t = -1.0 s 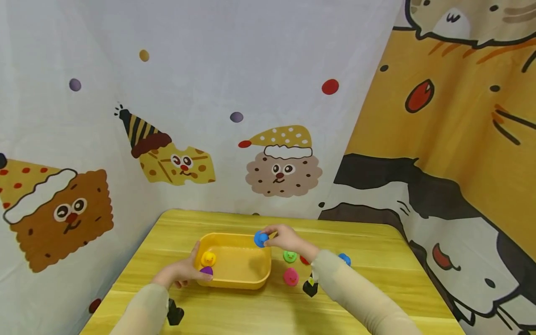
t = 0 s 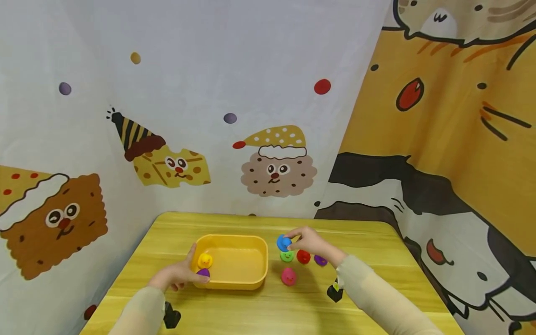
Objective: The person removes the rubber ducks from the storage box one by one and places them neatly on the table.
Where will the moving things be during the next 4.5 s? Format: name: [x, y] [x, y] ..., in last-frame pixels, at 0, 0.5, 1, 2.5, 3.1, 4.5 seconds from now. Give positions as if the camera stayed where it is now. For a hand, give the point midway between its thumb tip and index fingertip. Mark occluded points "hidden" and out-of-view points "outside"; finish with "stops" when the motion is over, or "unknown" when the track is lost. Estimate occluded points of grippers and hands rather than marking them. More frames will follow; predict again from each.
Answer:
blue rubber duck: [284, 243] [296, 248] [303, 256] [306, 277] stops
right hand: [286, 245] [299, 249] [306, 258] [310, 277] [309, 279] [307, 272]

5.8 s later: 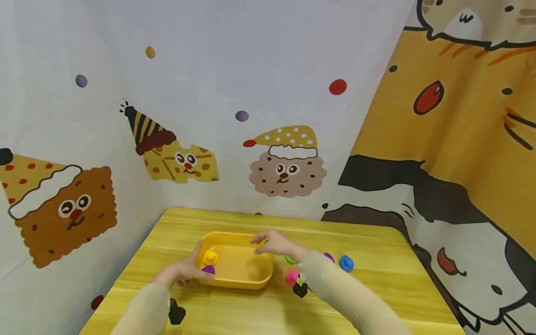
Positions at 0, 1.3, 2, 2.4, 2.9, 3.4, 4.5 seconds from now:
yellow rubber duck: [210, 258] [210, 258] [210, 257] [210, 257] [211, 258] [216, 255] [244, 248]
right hand: [253, 249] [215, 257] [211, 259] [211, 259] [212, 261] [218, 257] [245, 251]

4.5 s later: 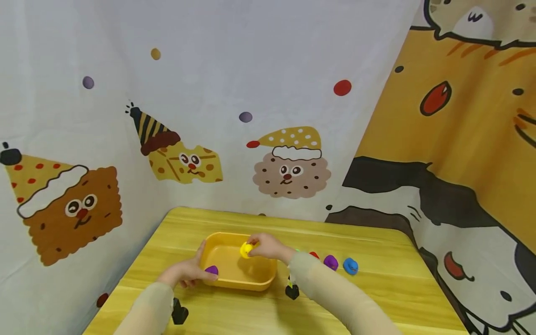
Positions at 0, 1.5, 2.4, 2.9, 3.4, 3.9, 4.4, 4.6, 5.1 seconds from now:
yellow rubber duck: [247, 249] [284, 250] [316, 258] [328, 268] [333, 278] [334, 282] stops
right hand: [248, 253] [286, 252] [319, 261] [331, 272] [337, 280] [336, 284] stops

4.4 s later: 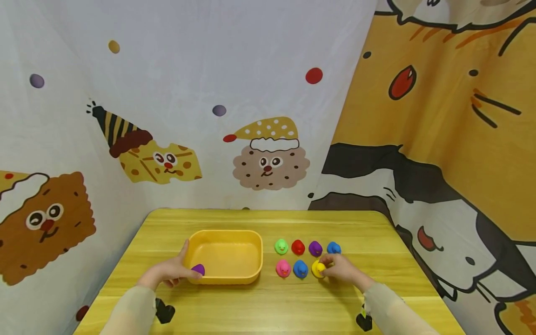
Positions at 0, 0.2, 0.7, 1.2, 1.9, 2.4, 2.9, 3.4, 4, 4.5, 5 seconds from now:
purple rubber duck: [198, 270] [198, 270] [198, 270] [198, 270] [198, 270] [198, 270] [198, 270] [197, 270] [203, 267] [208, 262] [209, 261]
right hand: [321, 272] [322, 273] [322, 270] [302, 253] [233, 249] [207, 256] [198, 266] [196, 274] [204, 271] [208, 269] [209, 266]

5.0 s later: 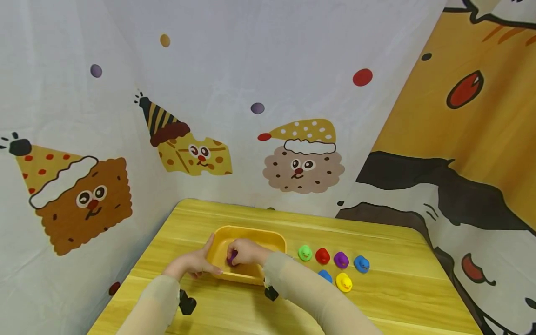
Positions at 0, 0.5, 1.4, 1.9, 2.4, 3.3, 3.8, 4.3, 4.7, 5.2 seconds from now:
purple rubber duck: [232, 257] [233, 257] [233, 257] [234, 253] [244, 248] [264, 244] [278, 240] [293, 238] [308, 238] [327, 245]
right hand: [232, 263] [233, 260] [233, 262] [237, 258] [245, 253] [264, 248] [278, 244] [294, 242] [310, 243] [329, 248]

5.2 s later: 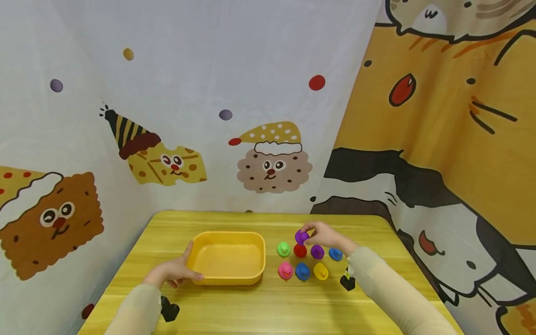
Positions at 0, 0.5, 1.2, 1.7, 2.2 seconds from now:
purple rubber duck: [301, 237] [318, 242] [330, 252] [336, 261] [338, 267]
right hand: [304, 240] [320, 245] [332, 255] [339, 265] [342, 271]

